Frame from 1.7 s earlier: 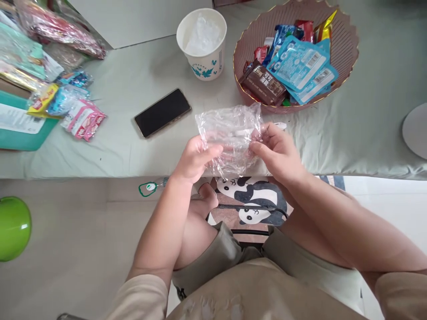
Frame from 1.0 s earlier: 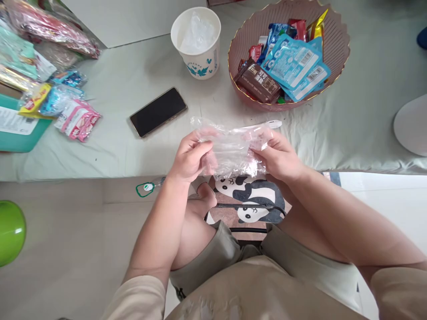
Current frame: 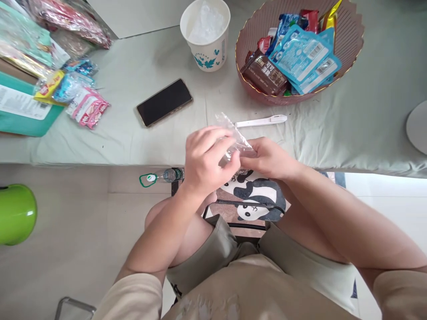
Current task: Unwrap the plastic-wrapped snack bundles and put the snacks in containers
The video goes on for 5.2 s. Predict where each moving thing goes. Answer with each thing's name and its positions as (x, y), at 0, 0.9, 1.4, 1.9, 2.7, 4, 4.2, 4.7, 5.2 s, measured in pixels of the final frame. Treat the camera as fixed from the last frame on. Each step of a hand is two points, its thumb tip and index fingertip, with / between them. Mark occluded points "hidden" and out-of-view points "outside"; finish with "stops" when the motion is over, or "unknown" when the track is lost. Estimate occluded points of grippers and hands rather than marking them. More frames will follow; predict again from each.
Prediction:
clear plastic wrap: (234, 140) outside hidden hidden hidden hidden hidden hidden hidden
pink snack packets: (88, 108) (88, 108) (88, 108) (88, 108) (127, 94) (215, 126) (185, 114) (213, 125) (216, 126)
clear plastic wrap: hidden hidden hidden hidden (58, 97) (213, 117) (179, 108) (206, 119) (211, 121)
white utility knife: (260, 121) (260, 121) (260, 121) (260, 121) hidden (231, 141) (233, 144) (270, 130) (270, 130)
left hand: (229, 150)/(234, 142) (189, 109)/(193, 115) (116, 99)/(136, 110) (58, 127)/(75, 131) (59, 111)/(90, 113) (203, 112)/(218, 112) (162, 99)/(184, 94) (192, 108)/(208, 98) (203, 114)/(214, 104)
right hand: (236, 163)/(244, 164) (211, 22)/(199, 7) unknown

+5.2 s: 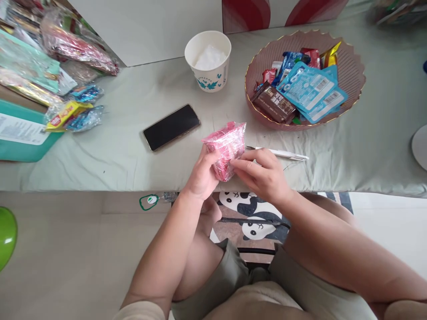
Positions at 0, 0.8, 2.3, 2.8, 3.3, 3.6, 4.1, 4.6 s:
pink snack packets: (225, 148) (221, 156) (234, 163) (219, 151) (235, 154) (237, 148) (233, 147) (253, 171)
clear plastic wrap: (225, 148) (222, 160) (247, 136) (236, 122) (220, 161) (244, 173) (234, 170) (212, 162)
left hand: (221, 145)/(227, 131) (206, 136)/(221, 136) (241, 166)/(243, 151) (232, 151)/(223, 134) (223, 143)/(248, 152) (204, 140)/(245, 143) (220, 166)/(224, 163) (183, 135)/(190, 142)
right hand: (237, 167)/(230, 165) (240, 173)/(235, 170) (241, 178)/(254, 167) (254, 170)/(254, 161) (243, 162)/(218, 166) (224, 170)/(231, 139) (233, 166)/(227, 136) (260, 174)/(249, 153)

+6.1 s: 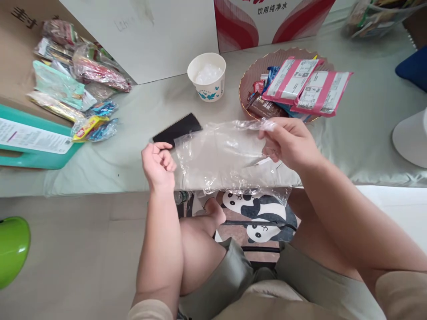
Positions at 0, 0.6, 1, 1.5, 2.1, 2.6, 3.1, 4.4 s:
clear plastic wrap: (227, 160) (237, 177) (239, 188) (197, 150) (191, 171) (236, 151) (241, 153) (187, 192)
left hand: (148, 139)/(167, 149) (228, 154)/(220, 178) (218, 160)/(213, 182) (156, 137)/(175, 149) (150, 141)/(166, 167) (192, 156)/(191, 167) (173, 166)/(191, 171) (165, 177)/(174, 168)
right hand: (260, 122)/(262, 139) (272, 114)/(265, 130) (273, 103)/(272, 126) (224, 162)/(228, 145) (206, 172)/(209, 156) (281, 124)/(294, 111) unknown

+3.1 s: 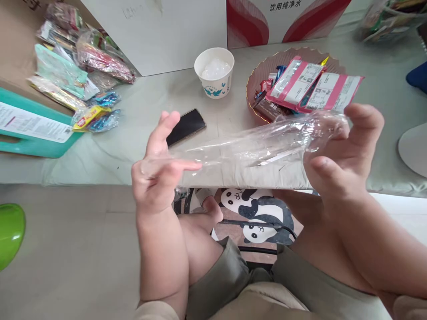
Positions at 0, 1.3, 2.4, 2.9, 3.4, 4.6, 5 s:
clear plastic wrap: (247, 151) (189, 188) (230, 134) (237, 156) (232, 160) (248, 163) (244, 172)
left hand: (176, 160)/(194, 167) (166, 171)/(176, 163) (220, 153)/(200, 124) (231, 177)/(229, 148) (228, 175)/(228, 180) (215, 144)/(218, 148) (223, 166)/(219, 136)

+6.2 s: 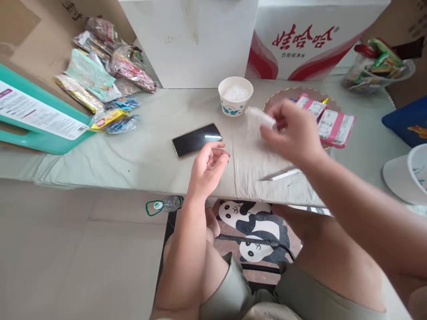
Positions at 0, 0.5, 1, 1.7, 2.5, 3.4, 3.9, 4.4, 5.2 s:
white utility knife: (283, 174) (283, 174) (283, 174) (281, 175) (278, 176) (286, 161) (268, 172) (289, 176) (288, 170)
yellow snack packet: (107, 119) (107, 119) (107, 119) (178, 121) (250, 148) (229, 151) stops
blue snack packets: (122, 125) (122, 125) (122, 125) (192, 141) (229, 148) (255, 158) (243, 149) (251, 155) (264, 165)
clear plastic wrap: hidden hidden hidden (186, 143) (234, 148) (258, 158) (246, 148) (253, 146) (264, 143)
left hand: (231, 156)/(228, 149) (204, 150)/(206, 150) (167, 142)/(172, 150) (177, 149)/(176, 150) (241, 142)/(234, 148) (264, 159)/(246, 136) (253, 153)/(231, 127) unknown
right hand: (260, 129)/(267, 126) (218, 95)/(224, 94) (170, 94)/(171, 90) (174, 137)/(180, 127) (287, 174)/(282, 176) (286, 168)/(282, 171) (273, 173)/(273, 188) (280, 176)/(277, 162) (281, 181)/(275, 180)

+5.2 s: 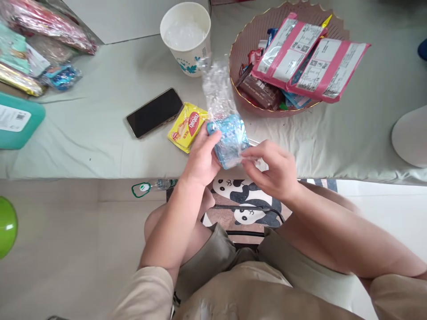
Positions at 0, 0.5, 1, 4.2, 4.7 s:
blue snack packets: (229, 140) (217, 152) (241, 141) (261, 130) (253, 42)
clear plastic wrap: (222, 111) (210, 132) (243, 118) (104, 154) (59, 163)
left hand: (221, 127)/(223, 119) (201, 124)/(203, 111) (246, 146)/(228, 143) outside/(21, 155) outside
right hand: (245, 160)/(239, 159) (241, 160)/(240, 162) (223, 159)/(231, 143) (252, 134)/(255, 127) (247, 30)/(264, 10)

